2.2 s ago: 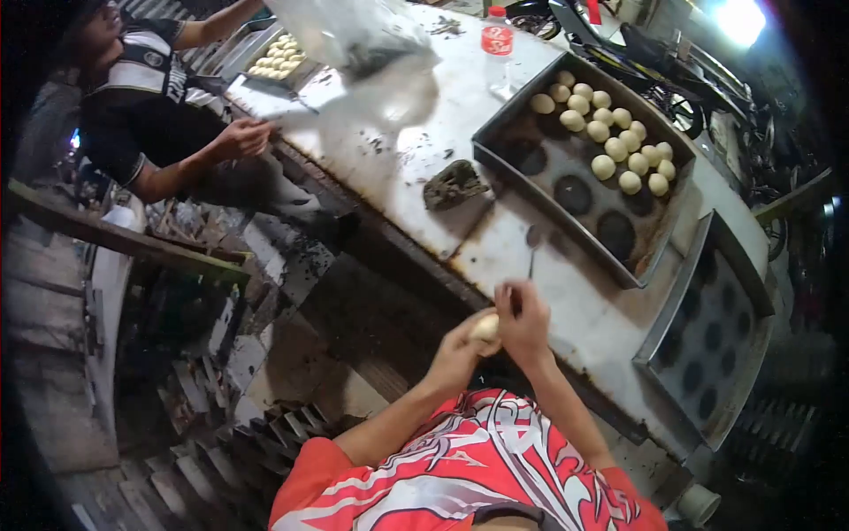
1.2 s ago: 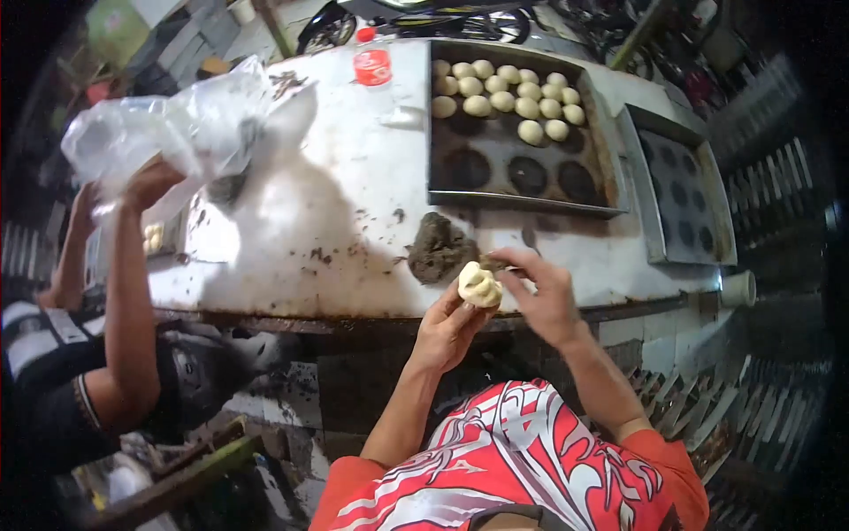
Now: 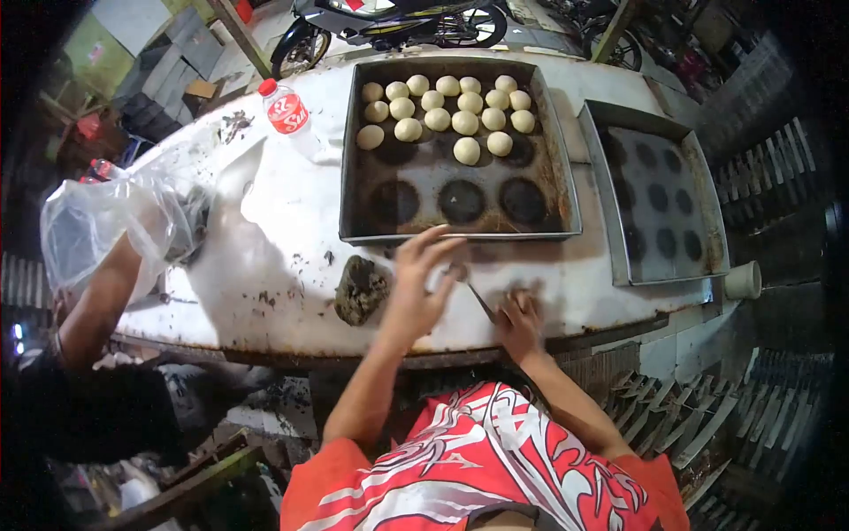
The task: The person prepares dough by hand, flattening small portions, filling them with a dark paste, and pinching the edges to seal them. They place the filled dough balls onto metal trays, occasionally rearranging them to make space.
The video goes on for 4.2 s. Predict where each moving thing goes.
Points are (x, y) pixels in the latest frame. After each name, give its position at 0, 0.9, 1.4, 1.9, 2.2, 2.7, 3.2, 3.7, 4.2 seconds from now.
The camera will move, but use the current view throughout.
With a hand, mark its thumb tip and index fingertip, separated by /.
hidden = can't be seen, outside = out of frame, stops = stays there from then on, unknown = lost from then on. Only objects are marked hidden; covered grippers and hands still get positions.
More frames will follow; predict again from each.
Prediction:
pale dough ball: (587, 283) (672, 236) (639, 249) stops
pale dough ball: (466, 150) (508, 166) (477, 351) (339, 399) (345, 390) (395, 365) (395, 368) (356, 333) (365, 341)
left hand: (446, 269)/(459, 236) (514, 168)/(506, 141) (477, 349)/(467, 323) (339, 407)/(338, 382) (343, 402)/(341, 373) (396, 391)/(382, 355) (395, 389)/(381, 359) (343, 345)/(345, 317) (348, 353)/(353, 325)
right hand: (507, 310)/(506, 294) (683, 226)/(683, 223) (646, 222)/(636, 217) (363, 290)/(381, 263) (371, 297)/(382, 281) (404, 289)/(401, 273) (389, 296)/(378, 286) (391, 290)/(386, 274) (424, 286)/(426, 271)

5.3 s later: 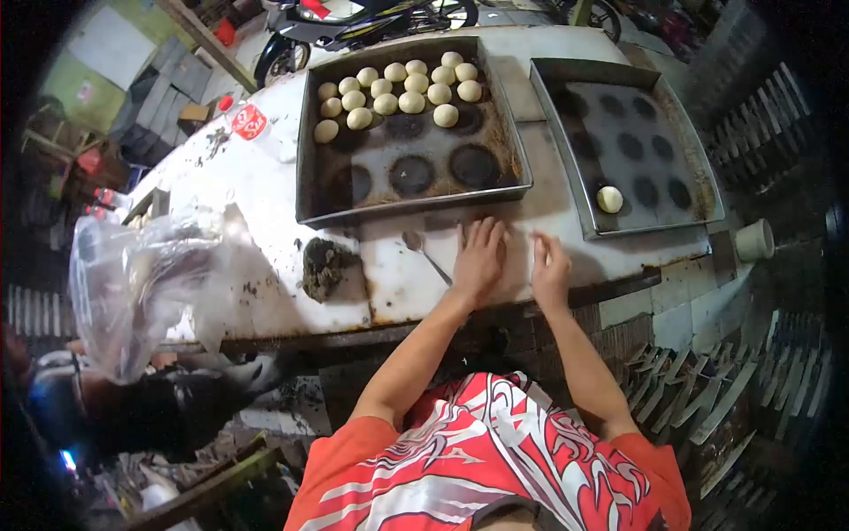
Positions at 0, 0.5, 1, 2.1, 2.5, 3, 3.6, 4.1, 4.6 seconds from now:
pale dough ball: hidden (514, 232) hidden (646, 188) stops
pale dough ball: (446, 115) (446, 115) (441, 93) (384, 332) (337, 351) (387, 298) (492, 254) (507, 259) (519, 264)
left hand: (496, 243)/(497, 217) (345, 235)/(344, 203) (455, 118)/(457, 96) (374, 345)/(377, 315) (323, 359)/(329, 337) (373, 296)/(376, 274) (489, 246)/(477, 228) (369, 232)/(366, 193) (366, 120)/(365, 102)
right hand: (538, 237)/(537, 231) (500, 228)/(504, 220) (492, 250)/(498, 241) (356, 275)/(356, 267) (353, 267)/(343, 253) (376, 327)/(378, 297) (514, 292)/(509, 277) (473, 271)/(478, 263) (508, 255)/(512, 250)

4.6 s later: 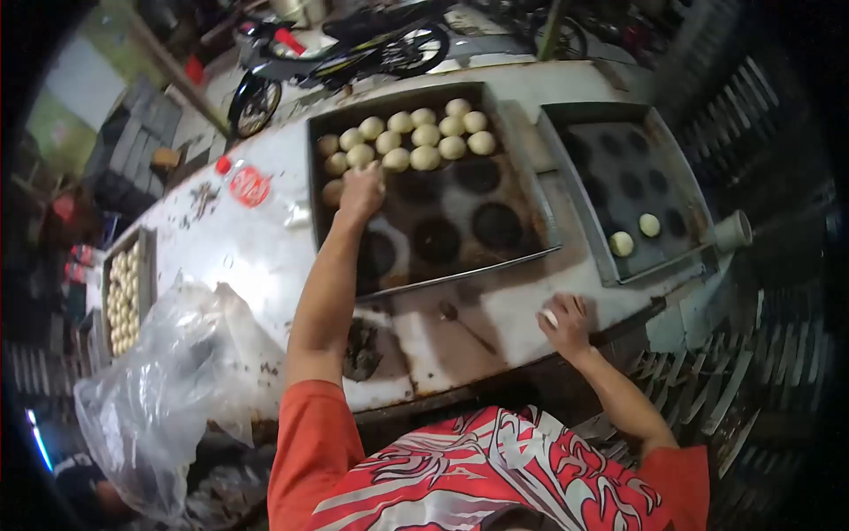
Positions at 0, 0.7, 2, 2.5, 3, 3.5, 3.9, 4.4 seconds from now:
pale dough ball: (549, 319) (687, 211) (676, 220) stops
pale dough ball: (363, 173) (502, 320) (371, 421) (433, 398) (383, 439) (367, 404) (363, 411) (390, 382)
small piece of dark paste: hidden hidden hidden (406, 349) (393, 341) (383, 334) (385, 346) (389, 364)
left hand: (380, 181)/(377, 160) (510, 326)/(506, 301) (365, 434)/(362, 405) (437, 418)/(419, 387) (389, 455)/(369, 433) (361, 430)/(354, 391) (359, 433)/(352, 400) (377, 396)/(375, 367)
right hand: (539, 313)/(544, 308) (687, 207)/(692, 193) (365, 340)/(370, 328) (412, 357)/(404, 343) (380, 353)/(367, 337) (376, 338)/(379, 321) (372, 341)/(375, 325) (384, 369)/(382, 356)

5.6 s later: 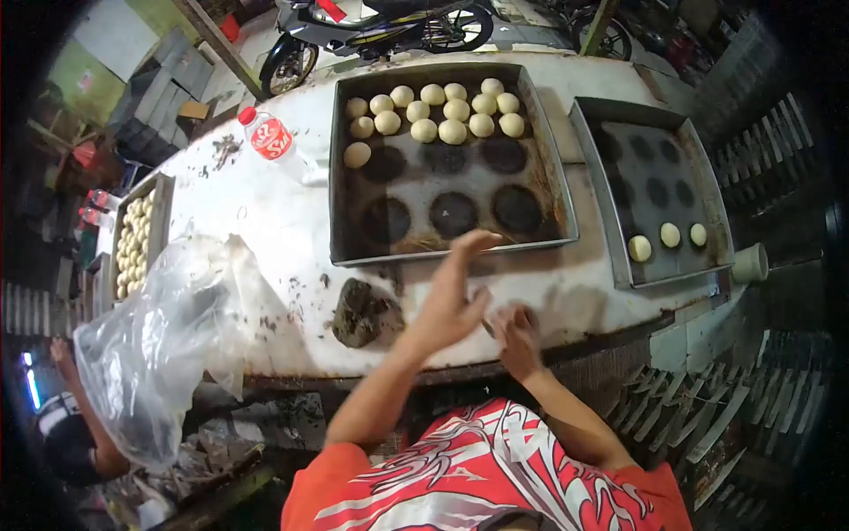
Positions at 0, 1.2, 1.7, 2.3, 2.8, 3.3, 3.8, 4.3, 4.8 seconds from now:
pale dough ball: hidden (645, 183) (627, 187) stops
pale dough ball: (357, 155) (503, 356) (472, 366) (352, 406) (382, 359) (521, 341) (533, 293) (512, 303) (518, 341)
left hand: (485, 288)/(491, 233) (487, 348)/(499, 329) (463, 379)/(459, 349) (346, 417)/(348, 393) (373, 369)/(371, 339) (533, 342)/(499, 308) (532, 295)/(529, 269) (509, 297)/(518, 282) (520, 343)/(530, 325)
right hand: (499, 323)/(500, 312) (641, 186)/(641, 177) (443, 324)/(432, 314) (385, 307)/(379, 294) (388, 367)/(388, 342) (539, 330)/(535, 316) (567, 304)/(564, 290) (524, 312)/(530, 303) (533, 337)/(532, 329)

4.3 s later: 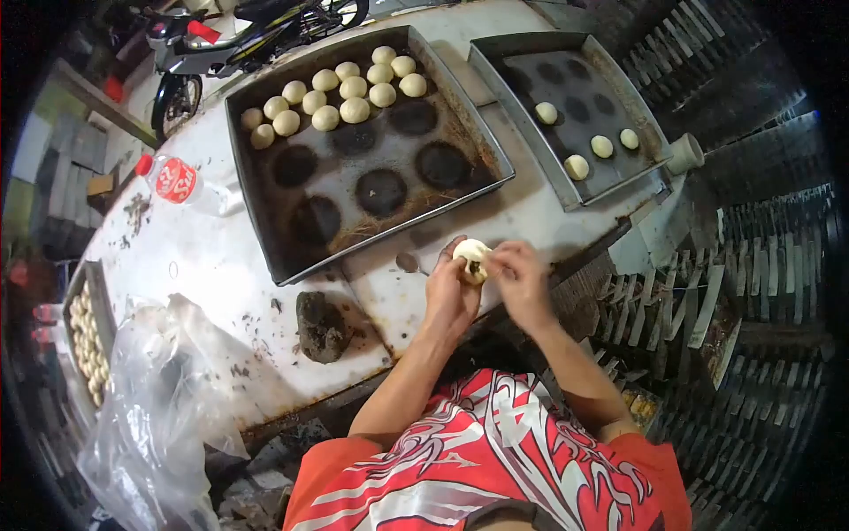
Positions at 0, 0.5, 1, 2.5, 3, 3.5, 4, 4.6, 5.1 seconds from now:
pale dough ball: (471, 259) (492, 295) (542, 277) (610, 125) (579, 104) stops
pale dough ball: (325, 118) (325, 118) (325, 118) (400, 206) (510, 275) (380, 411) (357, 385) (523, 280) (494, 251)
left hand: (465, 253)/(469, 237) (495, 295)/(497, 274) (550, 281)/(538, 254) (392, 207)/(385, 185) (516, 281)/(494, 267) (381, 415)/(372, 398) (353, 403)/(342, 373) (525, 279)/(486, 260) (504, 256)/(495, 217)
right hand: (487, 263)/(490, 252) (506, 285)/(502, 277) (555, 271)/(554, 260) (607, 133)/(600, 114) (549, 208)/(530, 204) (352, 345)/(330, 335) (367, 306)/(362, 297) (526, 273)/(519, 263) (494, 238)/(492, 226)

